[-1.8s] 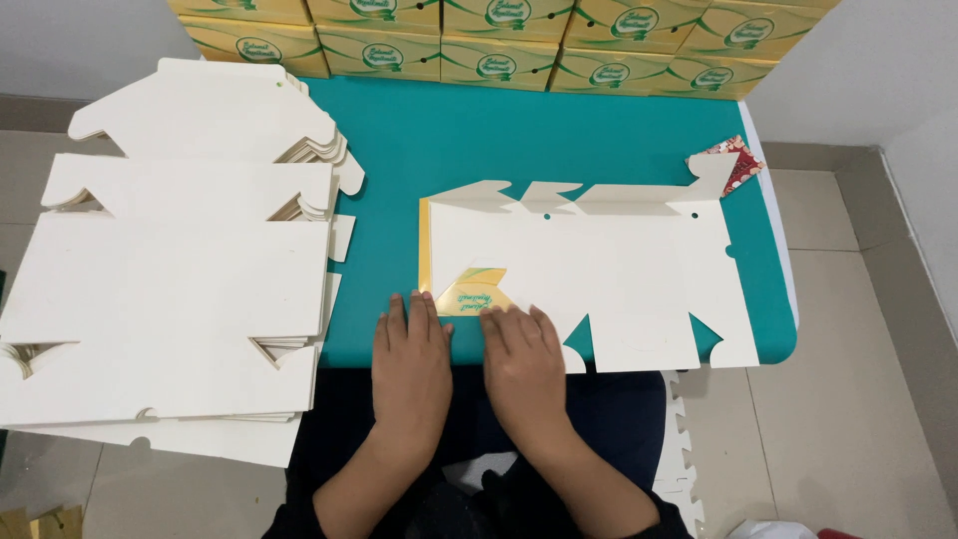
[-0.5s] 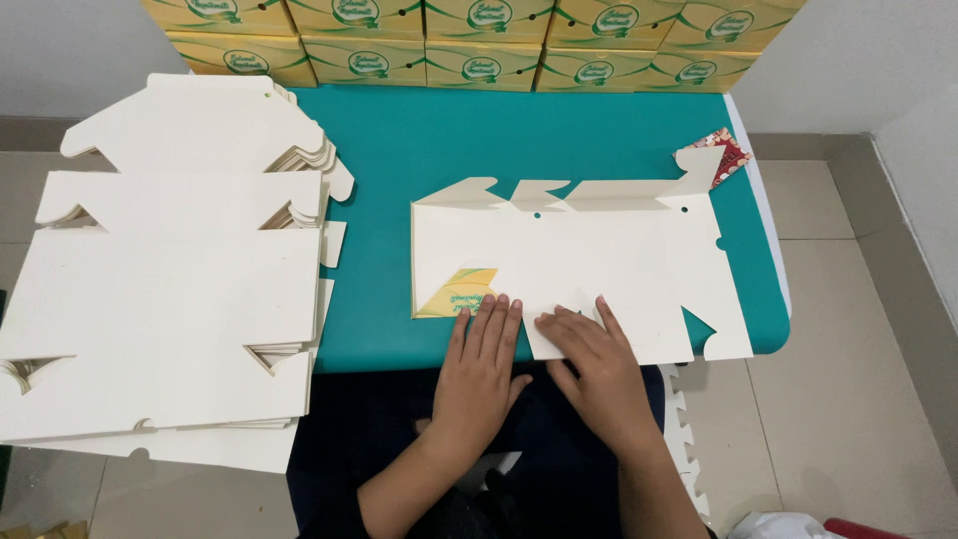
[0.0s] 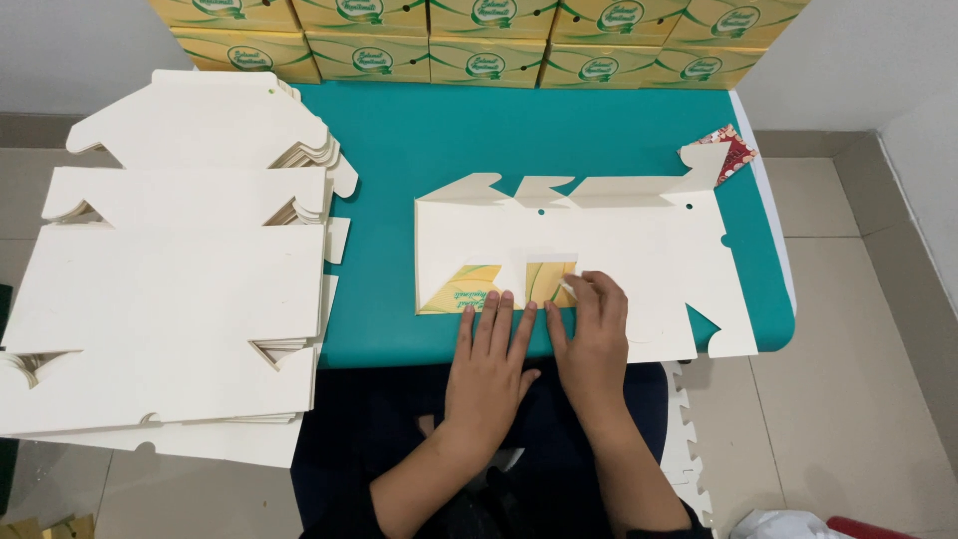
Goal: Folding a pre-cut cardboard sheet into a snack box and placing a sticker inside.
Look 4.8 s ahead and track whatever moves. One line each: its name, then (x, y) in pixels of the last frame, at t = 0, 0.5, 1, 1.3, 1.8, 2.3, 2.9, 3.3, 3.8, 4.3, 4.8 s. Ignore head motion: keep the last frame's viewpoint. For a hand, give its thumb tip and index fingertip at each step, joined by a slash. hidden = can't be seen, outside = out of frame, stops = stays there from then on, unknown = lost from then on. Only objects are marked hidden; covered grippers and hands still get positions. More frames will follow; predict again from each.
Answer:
yellow and white cardboard snack box: (581, 262) (579, 264) (582, 261) (583, 261) (581, 253) (580, 252) (579, 247) (581, 249) (581, 247) (550, 215) (505, 166)
left hand: (537, 372)/(529, 302) (540, 365)/(532, 305) (542, 366)/(532, 307) (544, 365)/(527, 300) (545, 367)/(528, 301) (544, 369)/(528, 303) (549, 368)/(532, 305) (552, 370)/(532, 305) (554, 371)/(535, 305) (540, 362)/(494, 273) (561, 239)/(568, 180)
right hand: (551, 308)/(570, 278) (546, 328)/(543, 304) (544, 342)/(546, 305) (603, 369)/(590, 334) (614, 304)/(655, 265) (588, 317)/(591, 306) (674, 349)/(712, 305) (742, 313)/(785, 274) (740, 293)/(775, 263) (699, 284)/(685, 278) (613, 212)/(605, 207)

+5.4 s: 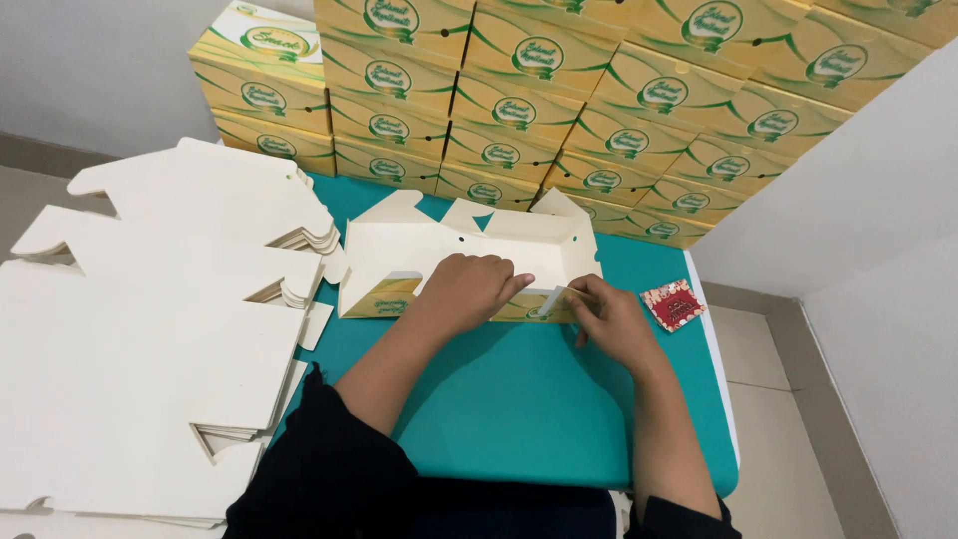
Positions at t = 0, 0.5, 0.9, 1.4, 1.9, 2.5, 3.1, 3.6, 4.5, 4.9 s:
yellow and white cardboard snack box: (473, 258) (478, 250) (482, 246) (483, 249) (483, 247) (475, 248) (469, 250) (468, 249) (500, 232) (539, 253)
left hand: (527, 271)/(498, 289) (517, 293)/(510, 281) (523, 302)/(526, 290) (527, 299)/(523, 291) (529, 297)/(522, 287) (530, 298)/(524, 287) (505, 266)/(523, 216) (453, 282)/(458, 275) (545, 287)/(540, 284) (547, 314)/(551, 315)
right hand: (575, 303)/(565, 296) (584, 290)/(582, 282) (581, 313)/(571, 309) (586, 301)/(574, 291) (590, 291)/(582, 284) (573, 299)/(562, 289) (560, 303)/(559, 298) (561, 298)/(560, 295) (559, 306)/(560, 304) (651, 250)/(646, 238)

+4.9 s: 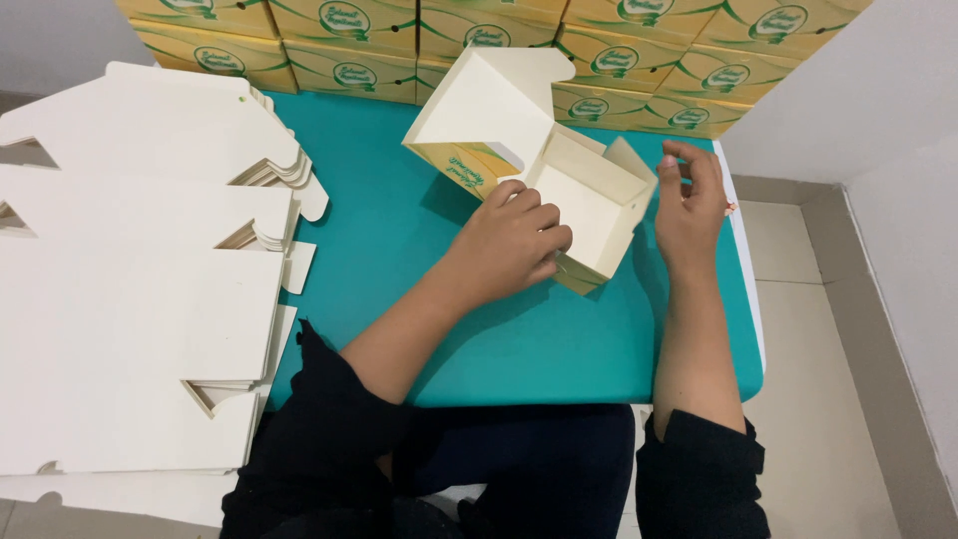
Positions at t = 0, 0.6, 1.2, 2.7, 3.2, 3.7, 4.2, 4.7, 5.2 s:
yellow and white cardboard snack box: (539, 172) (562, 203) (561, 186) (585, 169) stops
left hand: (551, 242)/(556, 243) (537, 258)/(529, 261) (484, 158)/(500, 145) (515, 232)/(517, 228) (516, 232)/(517, 227) (524, 230)/(518, 223) (509, 216)/(497, 213) (517, 219)/(509, 218) (520, 216)/(519, 217)
right hand: (669, 158)/(663, 145) (653, 217)/(623, 188) (611, 242)/(599, 237) (568, 233)/(567, 225) (576, 223)/(577, 220) (560, 228)/(555, 217) (552, 235)/(542, 222) stops

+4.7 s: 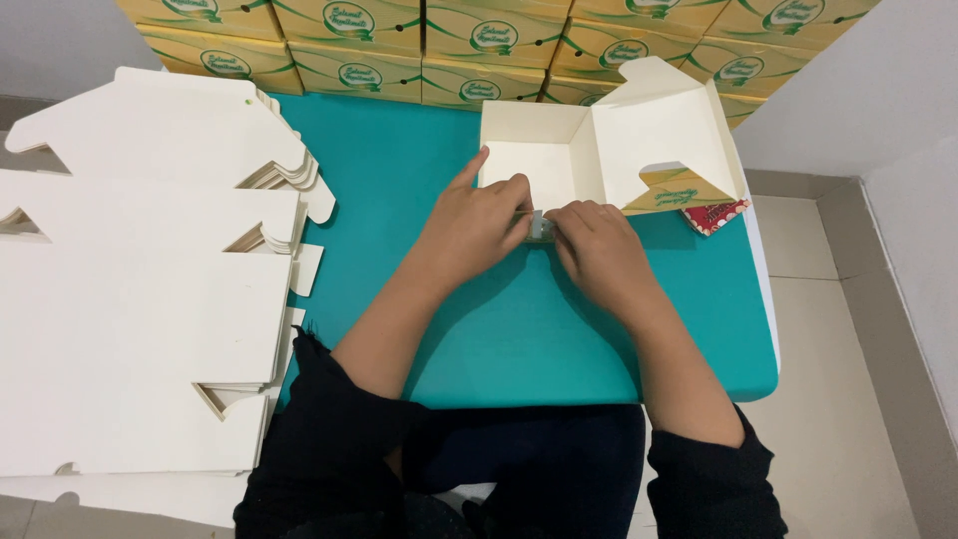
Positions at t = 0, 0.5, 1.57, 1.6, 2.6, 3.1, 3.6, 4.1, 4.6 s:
yellow and white cardboard snack box: (593, 159) (591, 160) (558, 190) (558, 193) (509, 177) (506, 174) (516, 177) (518, 172) (522, 170)
red thank-you sticker: (714, 214) (714, 214) (714, 214) (714, 214) (714, 209) (681, 190) (687, 187) (540, 194) (512, 231)
left hand: (523, 213)/(516, 212) (527, 209)/(526, 210) (484, 168)/(494, 129) (488, 179)/(501, 137) (458, 146)/(462, 146) (454, 146)/(456, 145) (452, 136)/(459, 137) (442, 130)/(451, 120) (443, 125)/(451, 102)
right hand: (557, 231)/(549, 220) (560, 234)/(553, 219) (558, 240)/(592, 269) (561, 240)/(592, 270) (725, 208)/(741, 239) (684, 204)/(700, 188) (705, 198)/(708, 197) (574, 192)/(555, 170) (554, 187)/(543, 177)

